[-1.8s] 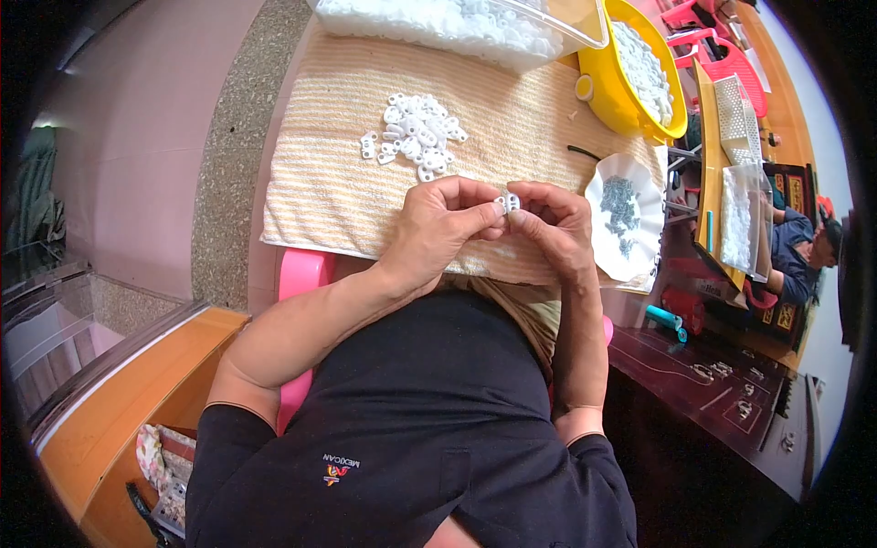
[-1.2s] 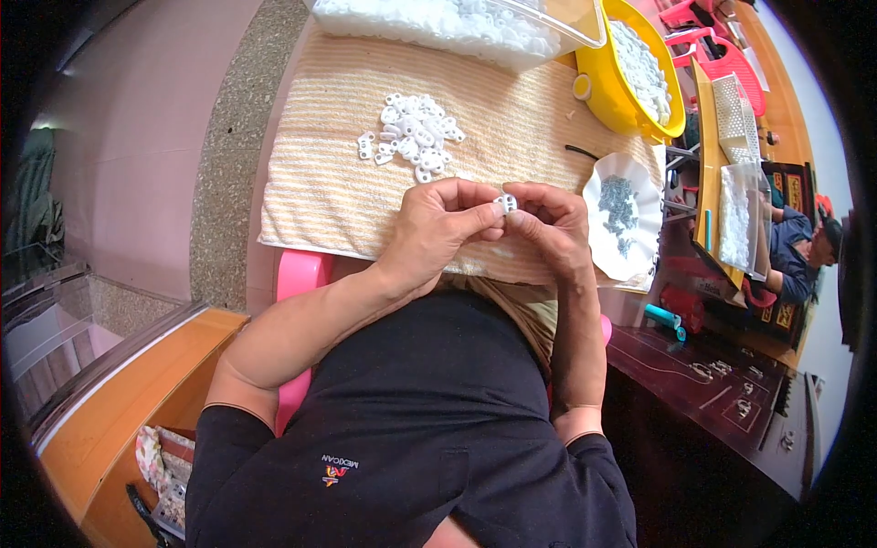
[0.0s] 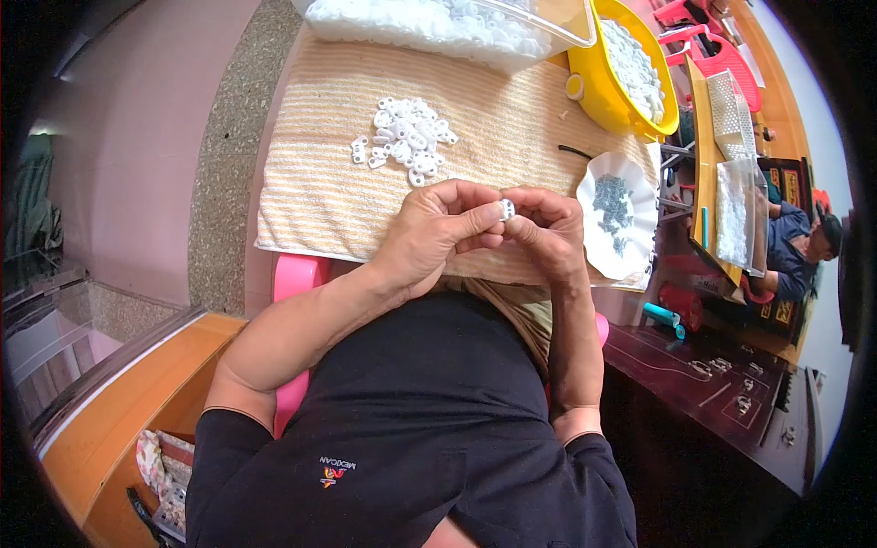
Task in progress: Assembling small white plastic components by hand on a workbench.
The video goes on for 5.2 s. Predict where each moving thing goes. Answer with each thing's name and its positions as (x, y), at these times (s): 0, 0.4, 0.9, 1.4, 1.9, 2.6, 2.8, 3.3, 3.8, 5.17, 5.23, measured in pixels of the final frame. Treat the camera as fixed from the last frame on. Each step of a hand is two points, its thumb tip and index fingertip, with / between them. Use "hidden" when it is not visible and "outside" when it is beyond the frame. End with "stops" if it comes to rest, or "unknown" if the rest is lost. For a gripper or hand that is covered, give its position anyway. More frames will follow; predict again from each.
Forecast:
left hand: (495, 207)/(499, 202) (496, 207)/(494, 206) (496, 207)/(494, 212) (496, 208)/(496, 212) (500, 215)/(501, 215) (515, 237)/(514, 237) (508, 223)/(507, 224) (482, 194)/(486, 196) (500, 226)/(502, 213) (500, 231)/(504, 215) unknown
right hand: (508, 220)/(502, 194) (510, 223)/(504, 194) (502, 227)/(499, 199) (512, 219)/(517, 211) (645, 99)/(654, 85) (458, 145)/(462, 134) (470, 146)/(472, 136) (496, 210)/(495, 199) (519, 232)/(513, 214) (636, 195)/(633, 187) (635, 198)/(632, 189)

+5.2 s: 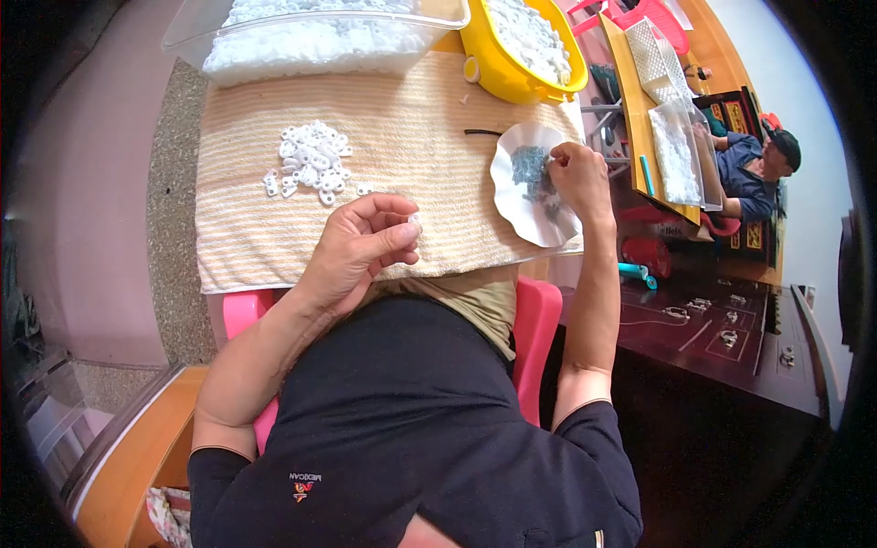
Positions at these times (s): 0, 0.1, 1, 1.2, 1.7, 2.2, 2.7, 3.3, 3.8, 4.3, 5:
right hand: (561, 159)/(557, 152) (561, 163)/(557, 154) (523, 200)/(522, 193) (522, 197)/(523, 192) (457, 165)/(458, 162) (435, 169)/(433, 159) (429, 164)/(425, 157) (443, 161)/(439, 155) (455, 154)/(454, 147) (445, 159)/(438, 147) (436, 161)/(437, 154)

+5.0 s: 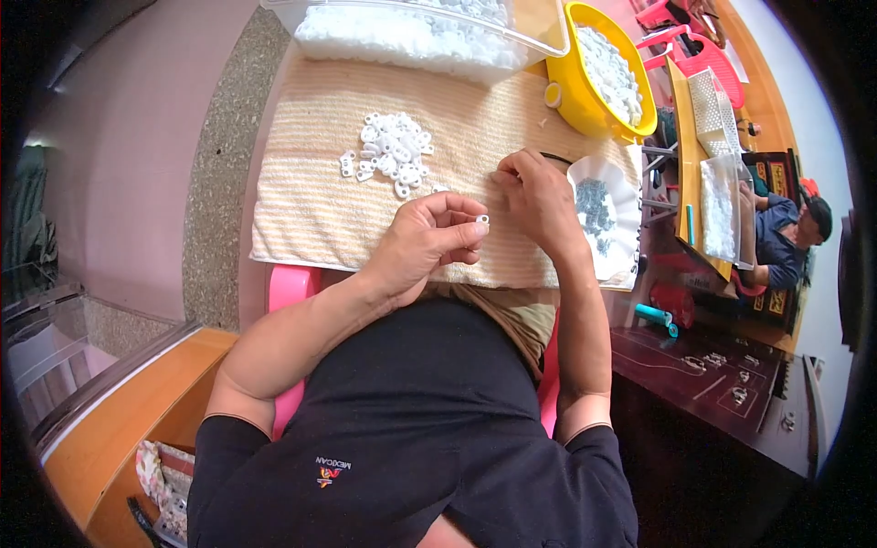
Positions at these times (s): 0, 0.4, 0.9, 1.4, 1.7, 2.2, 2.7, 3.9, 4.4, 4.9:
tiny metal spring: (495, 175) (491, 202) (490, 213) hidden hidden hidden hidden hidden hidden hidden
left hand: (479, 227)/(481, 212) (477, 217)/(487, 211) (481, 214)/(488, 228) (488, 224)/(491, 233) (487, 228)/(486, 232) (488, 225)/(487, 229) (483, 221)/(484, 227) (480, 218)/(474, 221) (473, 215)/(466, 221) (469, 213)/(460, 224)
right hand: (507, 176)/(508, 170) (499, 199)/(502, 203) (494, 221)/(498, 220) (498, 227)/(494, 223) (498, 225)/(494, 225) (494, 226)/(492, 221) (496, 225)/(491, 217) (488, 222)/(486, 217) (482, 222)/(478, 220) (477, 221)/(474, 221)

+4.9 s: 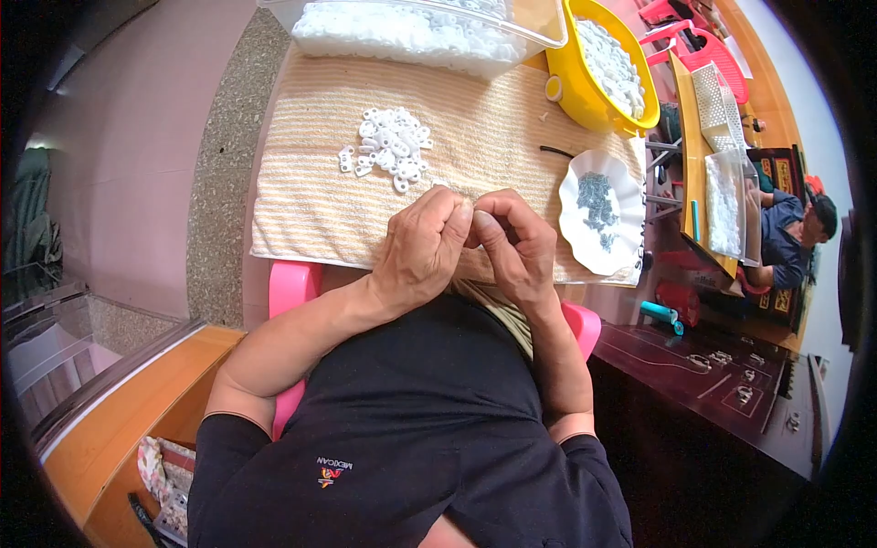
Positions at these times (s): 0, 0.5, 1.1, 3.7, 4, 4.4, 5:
left hand: (468, 207)/(460, 219) (480, 218)/(473, 217) (474, 215)/(469, 218) (474, 210)/(479, 201) stops
right hand: (477, 216)/(474, 216) (494, 217)/(494, 216) (516, 197)/(516, 194) (495, 209)/(487, 209) stops

